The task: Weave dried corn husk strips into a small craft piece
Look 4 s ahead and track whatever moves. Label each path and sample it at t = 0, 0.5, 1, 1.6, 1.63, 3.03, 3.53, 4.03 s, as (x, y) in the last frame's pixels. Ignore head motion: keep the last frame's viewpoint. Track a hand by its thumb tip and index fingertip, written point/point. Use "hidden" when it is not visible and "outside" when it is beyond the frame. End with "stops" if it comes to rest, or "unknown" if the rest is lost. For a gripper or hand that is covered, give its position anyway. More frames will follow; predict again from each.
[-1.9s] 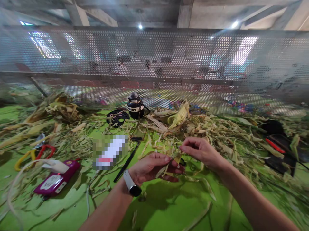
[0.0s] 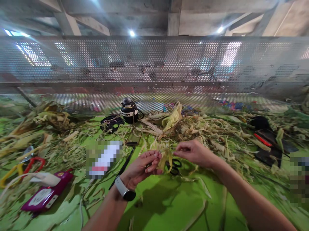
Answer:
knotted corn husk strips: (166, 157) (169, 157) (204, 149) (178, 146) (177, 146) (156, 146) (157, 154) (159, 125)
left hand: (161, 155)/(161, 159) (170, 161)/(168, 167) (201, 156)/(196, 156) (155, 136)/(154, 142) (155, 136)/(153, 142) (156, 139)/(153, 144) (154, 151)/(156, 157) (158, 133)/(158, 139)
right hand: (174, 155)/(177, 158) (194, 145)/(192, 148) (174, 167)/(169, 167) (185, 162)/(170, 166) (187, 160)/(170, 167) (157, 149)/(155, 143) (165, 148)/(166, 152) unknown

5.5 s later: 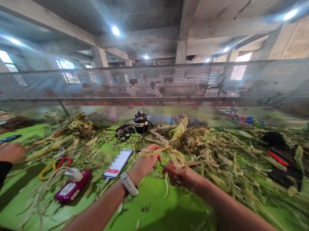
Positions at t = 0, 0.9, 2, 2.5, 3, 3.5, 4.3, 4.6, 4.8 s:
knotted corn husk strips: (168, 152) (173, 158) (173, 153) (172, 155) (173, 158) (173, 162) (172, 159) stops
left hand: (162, 151)/(161, 157) (167, 156)/(167, 155) (173, 157)/(171, 156) (172, 158)/(171, 158) (172, 159)/(169, 156) (174, 160)/(172, 161) (164, 160)/(165, 157) unknown
right hand: (171, 164)/(167, 171) (179, 147)/(182, 149) (171, 160)/(171, 163) (170, 161)/(171, 166) (175, 156)/(177, 161) (174, 158)/(175, 163) (169, 167)/(169, 171) (174, 158)/(173, 161) (181, 150)/(179, 154)

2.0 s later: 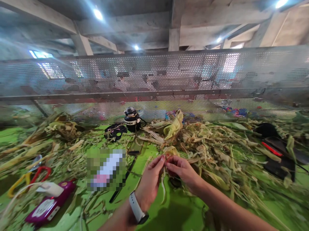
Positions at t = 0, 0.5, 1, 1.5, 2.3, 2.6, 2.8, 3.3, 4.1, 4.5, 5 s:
knotted corn husk strips: (168, 155) (167, 157) (168, 160) (169, 166) (168, 160) (165, 165) (167, 163) (175, 168) (176, 173) (176, 181) (176, 184)
left hand: (168, 160)/(166, 158) (167, 161)/(167, 159) (168, 161)/(164, 158) (169, 163)/(168, 164) (160, 162)/(160, 159) unknown
right hand: (166, 164)/(166, 166) (165, 165)/(167, 169) (170, 158)/(173, 164) (170, 161)/(171, 167) (164, 170)/(165, 174) (170, 161)/(169, 164) (177, 152)/(175, 156) (180, 149)/(180, 154) (176, 152)/(180, 156) (170, 162)/(174, 166) (167, 169)/(170, 172)

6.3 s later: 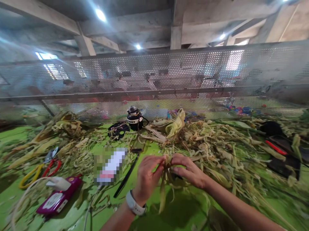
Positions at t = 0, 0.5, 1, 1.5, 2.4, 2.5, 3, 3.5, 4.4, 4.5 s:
left hand: (162, 164)/(167, 160) (164, 166)/(171, 160) (164, 165)/(170, 161) (162, 157)/(160, 155) (166, 160)/(165, 151) (167, 160)/(166, 152) (168, 163)/(167, 160) (170, 168)/(167, 156) (167, 168)/(170, 156) (168, 170)/(169, 153)
right hand: (172, 169)/(172, 173) (173, 161)/(169, 165) (173, 162)/(174, 166) (176, 153)/(179, 158) (174, 155)/(177, 161) (175, 153)/(175, 158) (172, 155)/(175, 161) (169, 161)/(172, 165) (171, 158)/(175, 163) (172, 156)/(177, 162)

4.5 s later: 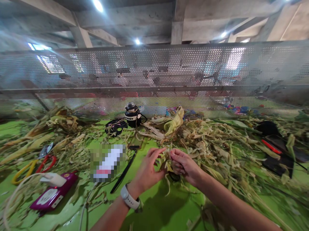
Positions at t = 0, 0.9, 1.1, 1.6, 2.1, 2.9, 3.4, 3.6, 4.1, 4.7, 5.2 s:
left hand: (166, 167)/(167, 151) (172, 175)/(168, 174) (173, 176)/(172, 175) (167, 166)/(165, 170) (169, 164)/(167, 169) (169, 169)/(168, 170) (171, 168)/(168, 169) (171, 167)/(168, 169) (178, 174)/(173, 176) (170, 166)/(169, 167) (172, 168)/(171, 170)
right hand: (170, 154)/(175, 159) (169, 156)/(173, 161) (169, 156)/(173, 161) (169, 170)/(168, 162) (172, 153)/(173, 161) (169, 155)/(172, 160) (169, 156)/(176, 162) (170, 155)/(176, 159) (170, 155)/(174, 161) (168, 164)/(171, 169) (169, 175)/(171, 180)

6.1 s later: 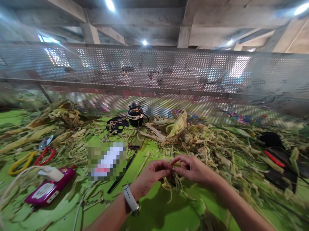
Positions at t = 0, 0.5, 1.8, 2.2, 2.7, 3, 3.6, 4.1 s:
knotted corn husk strips: (172, 175) (171, 173) (169, 170) (168, 169) (169, 171) (169, 170) (168, 167) (168, 164)
left hand: (173, 173)/(172, 170) (167, 168)/(171, 165) (169, 164)/(167, 171) (164, 159)/(162, 166) (169, 163)/(165, 182) (170, 165)/(166, 183) (161, 160)/(157, 166) (160, 159)/(157, 161)
right hand: (175, 170)/(172, 167) (175, 171)/(172, 171) (172, 166)/(168, 165) (172, 162)/(171, 164) (172, 164)/(170, 165) (172, 164)/(170, 165) (183, 156)/(181, 159) (189, 149)/(186, 154)

